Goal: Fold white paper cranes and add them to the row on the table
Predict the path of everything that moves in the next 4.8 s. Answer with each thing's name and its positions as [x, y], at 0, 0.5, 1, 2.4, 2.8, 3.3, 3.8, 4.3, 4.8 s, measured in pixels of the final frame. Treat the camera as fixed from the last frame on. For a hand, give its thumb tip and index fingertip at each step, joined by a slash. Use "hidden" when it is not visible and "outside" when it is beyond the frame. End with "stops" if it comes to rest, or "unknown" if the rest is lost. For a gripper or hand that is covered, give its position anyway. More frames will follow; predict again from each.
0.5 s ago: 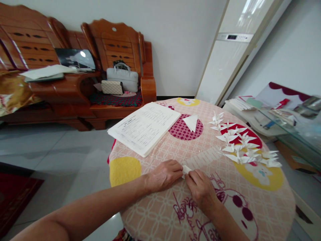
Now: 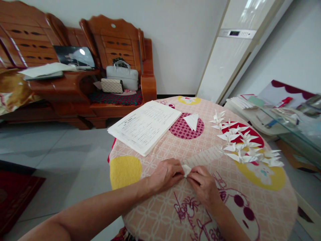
left hand: [183, 176]/[183, 177] [181, 171]/[182, 175] [181, 171]/[179, 174] [184, 170]/[186, 164] [185, 169]/[183, 170] [191, 169]/[188, 170] [178, 169]/[185, 168] [181, 174]/[187, 175] [183, 174]/[186, 175]
right hand: [189, 176]/[186, 179] [191, 173]/[189, 179] [192, 173]/[191, 180] [196, 177]/[191, 176] [192, 172]/[194, 178] [193, 165]/[191, 168] [188, 167]/[187, 171] [191, 174]/[185, 175] [189, 177]/[185, 178]

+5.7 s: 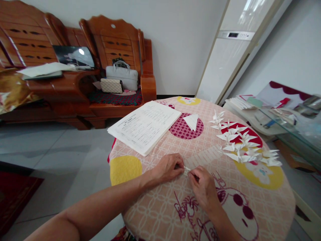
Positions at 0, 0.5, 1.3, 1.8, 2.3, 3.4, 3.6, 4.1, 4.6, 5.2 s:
partly folded white paper crane: [187, 170] [186, 170] [186, 170] [186, 170] [186, 170] [185, 170] [185, 171] [190, 148] stops
left hand: [182, 170]/[183, 172] [182, 171]/[183, 173] [180, 169]/[181, 171] [181, 169]/[181, 171] [180, 169]/[180, 171] [174, 168]/[183, 164] [175, 167]/[181, 166] [184, 135]/[183, 137] [191, 146]/[189, 146] [191, 147]/[187, 144]
right hand: [191, 173]/[189, 179] [188, 174]/[185, 178] [190, 173]/[189, 177] [189, 172]/[190, 177] [191, 174]/[190, 177] [189, 167]/[187, 171] [187, 171]/[187, 173] [191, 147]/[188, 149] stops

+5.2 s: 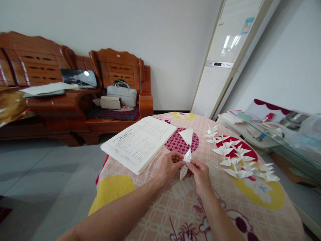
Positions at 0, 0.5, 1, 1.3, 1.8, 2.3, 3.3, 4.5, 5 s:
left hand: [187, 163]/[183, 160] [187, 163]/[184, 161] [188, 163]/[184, 160] [187, 162]/[184, 164] [183, 163]/[181, 165] [183, 165]/[182, 168] [183, 165]/[181, 168] [184, 165]/[184, 169] [188, 165]/[184, 168]
right hand: [187, 162]/[186, 167] [187, 162]/[187, 167] [188, 162]/[186, 165] [188, 162]/[187, 166] [188, 164]/[184, 167] [188, 165]/[185, 169] [188, 165]/[184, 168] [186, 167]/[189, 174] [188, 168]/[188, 172]

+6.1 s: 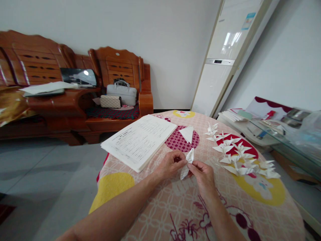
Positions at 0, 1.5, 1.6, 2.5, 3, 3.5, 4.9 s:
left hand: [187, 161]/[184, 164] [189, 163]/[186, 163] [189, 164]/[186, 162] [189, 163]/[185, 163] [188, 161]/[186, 163] [188, 162]/[184, 164] [188, 161]/[180, 170]

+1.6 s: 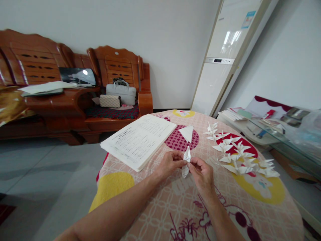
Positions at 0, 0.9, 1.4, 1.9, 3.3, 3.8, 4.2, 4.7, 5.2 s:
partly folded white paper crane: [186, 161] [186, 162] [185, 162] [184, 163] [185, 164] [184, 168] [183, 173] stops
left hand: [188, 163]/[185, 161] [189, 162]/[184, 163] [188, 161]/[186, 163] [187, 161]/[183, 163] [187, 160]/[180, 169] [186, 166]/[181, 174] [181, 172]/[180, 172] [178, 178]/[183, 176] [180, 181]/[183, 175]
right hand: [188, 164]/[187, 163] [188, 164]/[186, 162] [187, 163]/[188, 162] [187, 164]/[185, 165] [187, 164]/[186, 171] [186, 168]/[186, 178] [185, 173]/[188, 179] [190, 180]/[182, 175] [187, 180]/[182, 173]

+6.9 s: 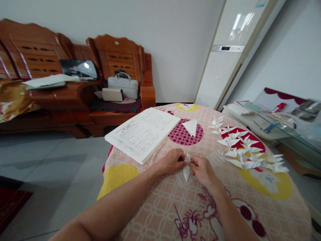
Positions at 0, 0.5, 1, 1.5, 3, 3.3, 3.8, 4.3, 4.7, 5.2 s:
partly folded white paper crane: [187, 166] [187, 166] [187, 166] [186, 166] [190, 163] [189, 162] [193, 155] [188, 152] [187, 159] [188, 166]
left hand: [184, 163]/[185, 164] [184, 161]/[182, 164] [183, 161]/[181, 163] [182, 161]/[181, 162] [190, 160]/[185, 163] [191, 161]/[185, 164] [193, 157]/[194, 154] [188, 151]/[187, 152] [189, 154]/[186, 154] [187, 160]/[186, 158]
right hand: [189, 164]/[191, 169] [189, 163]/[190, 169] [189, 163]/[189, 167] [188, 163]/[190, 166] [191, 159]/[195, 165] [191, 158]/[195, 166] [194, 158]/[194, 163] [190, 159]/[185, 157] [193, 156]/[191, 160] [191, 162]/[192, 169]

